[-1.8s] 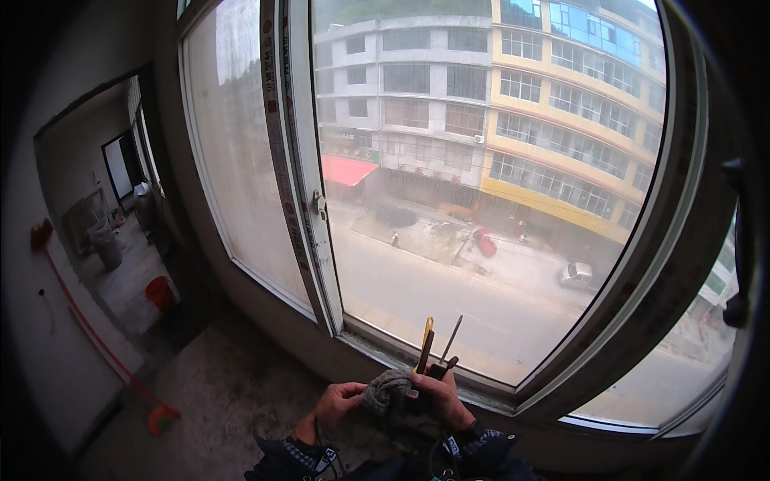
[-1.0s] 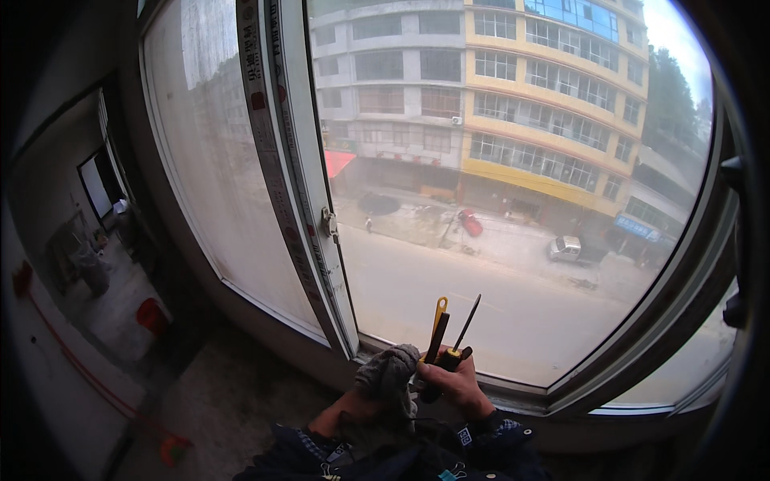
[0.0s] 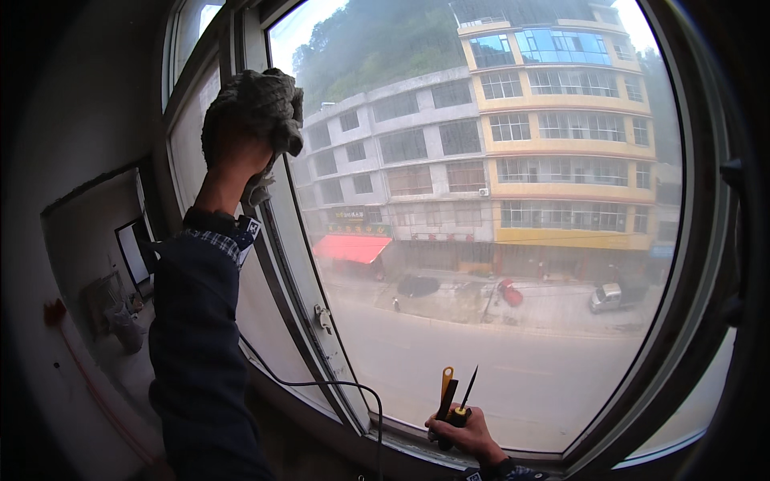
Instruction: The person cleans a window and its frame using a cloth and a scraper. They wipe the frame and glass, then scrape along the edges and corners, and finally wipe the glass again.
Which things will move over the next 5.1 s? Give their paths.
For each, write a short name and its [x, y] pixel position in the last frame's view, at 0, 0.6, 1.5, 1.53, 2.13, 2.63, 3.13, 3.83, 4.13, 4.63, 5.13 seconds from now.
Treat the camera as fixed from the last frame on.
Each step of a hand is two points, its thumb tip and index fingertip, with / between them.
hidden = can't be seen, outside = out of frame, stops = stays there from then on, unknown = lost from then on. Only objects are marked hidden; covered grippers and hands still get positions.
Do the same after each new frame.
grey cloth: [259, 111] [275, 9] outside outside [594, 165] [592, 326] [615, 264] [537, 274] [529, 78] [279, 27] [283, 44]
bunch of tools with yellow scraper and screwdriver: [452, 409] [447, 407] [524, 416] [529, 416] [553, 424] [576, 449] [580, 458] [557, 433] [573, 442] stops
left hand: [275, 117]/[265, 75] [294, 42]/[278, 15] outside outside unknown
right hand: [431, 422]/[431, 424] [430, 425]/[424, 425] [501, 434]/[501, 434] [509, 433]/[508, 433] [536, 441]/[532, 436] [545, 459]/[548, 454] [553, 465]/[556, 463] [530, 437]/[538, 434] [539, 447]/[547, 441] [540, 449]/[546, 450] [541, 456]/[546, 456]

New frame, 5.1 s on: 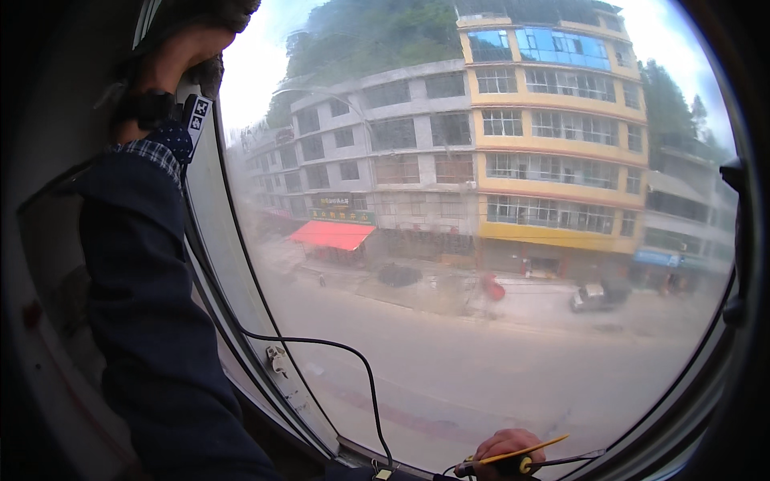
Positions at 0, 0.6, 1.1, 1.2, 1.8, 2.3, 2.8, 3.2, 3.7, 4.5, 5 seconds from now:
grey cloth: [217, 18] [217, 5] [227, 188] [252, 263] [250, 277] [225, 22] outside hidden [586, 398] [562, 480] outside
bunch of tools with yellow scraper and screwdriver: [517, 461] [628, 463] [650, 435] [647, 433] [651, 426] [650, 434] [646, 445] [652, 439] [664, 416] [646, 440] [627, 453]
left hand: [231, 22]/[225, 11] [216, 38]/[219, 30] [247, 210]/[253, 183] [277, 268]/[276, 246] [241, 251]/[265, 222] [190, 31]/outside outside unknown
right hand: [472, 469]/[482, 469] [606, 456]/[605, 453] [632, 430]/[640, 427] [630, 428]/[638, 426] [631, 425]/[638, 419] [635, 424]/[641, 424] [629, 433]/[637, 433] [634, 440]/[630, 433] [633, 421]/[639, 415] [606, 467]/[588, 456] [600, 465]/[574, 455]

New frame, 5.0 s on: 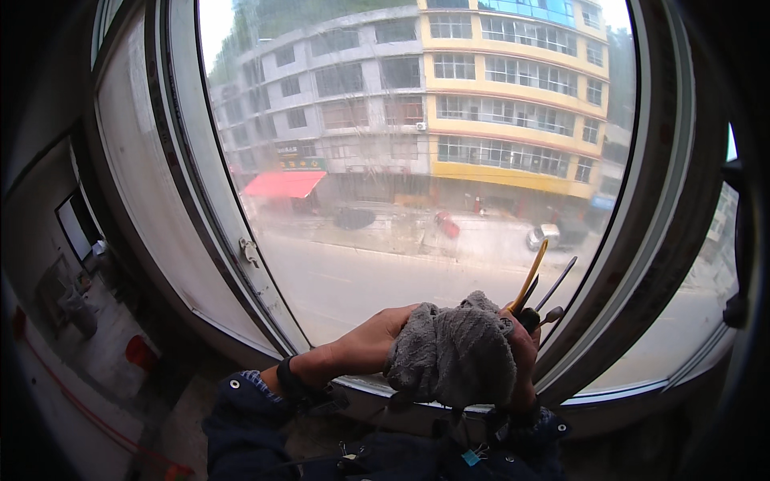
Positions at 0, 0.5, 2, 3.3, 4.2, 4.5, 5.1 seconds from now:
grey cloth: [454, 352] [433, 343] [297, 69] [233, 105] outside outside outside
bunch of tools with yellow scraper and screwdriver: [529, 307] [492, 312] [569, 311] [568, 314] [538, 332] [531, 333] [550, 394]
left hand: [436, 352]/[449, 319] [435, 390]/[445, 330] [311, 60]/[292, 11] [261, 87]/[238, 55] outside outside outside
right hand: [504, 313]/[479, 305] [456, 320]/[448, 316] [549, 298]/[555, 296] [547, 302]/[553, 302] [522, 319]/[531, 318] [525, 325]/[514, 325] [525, 406]/[531, 400]

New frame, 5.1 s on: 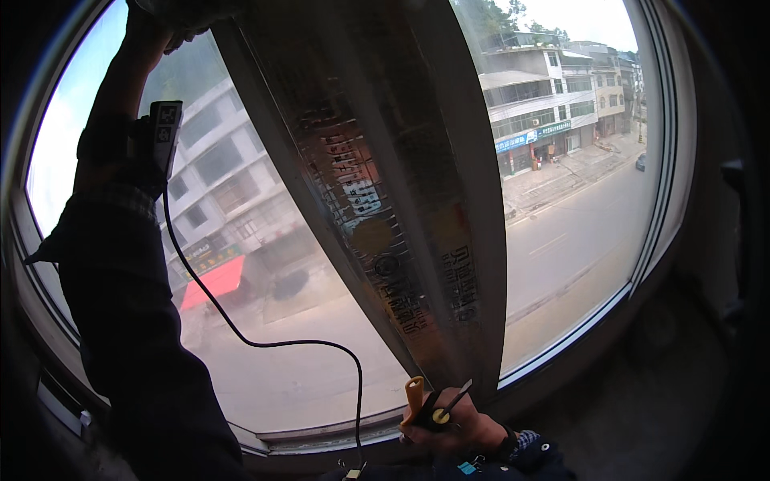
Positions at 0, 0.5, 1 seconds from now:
grey cloth: [186, 12] [302, 264] [372, 361]
bunch of tools with yellow scraper and screwdriver: [432, 411] [463, 403] [453, 403]
left hand: [180, 21]/outside [311, 220]/[292, 173] [396, 347]/[397, 326]
right hand: [403, 434]/[409, 425] [427, 421]/[439, 412] [423, 414]/[427, 407]

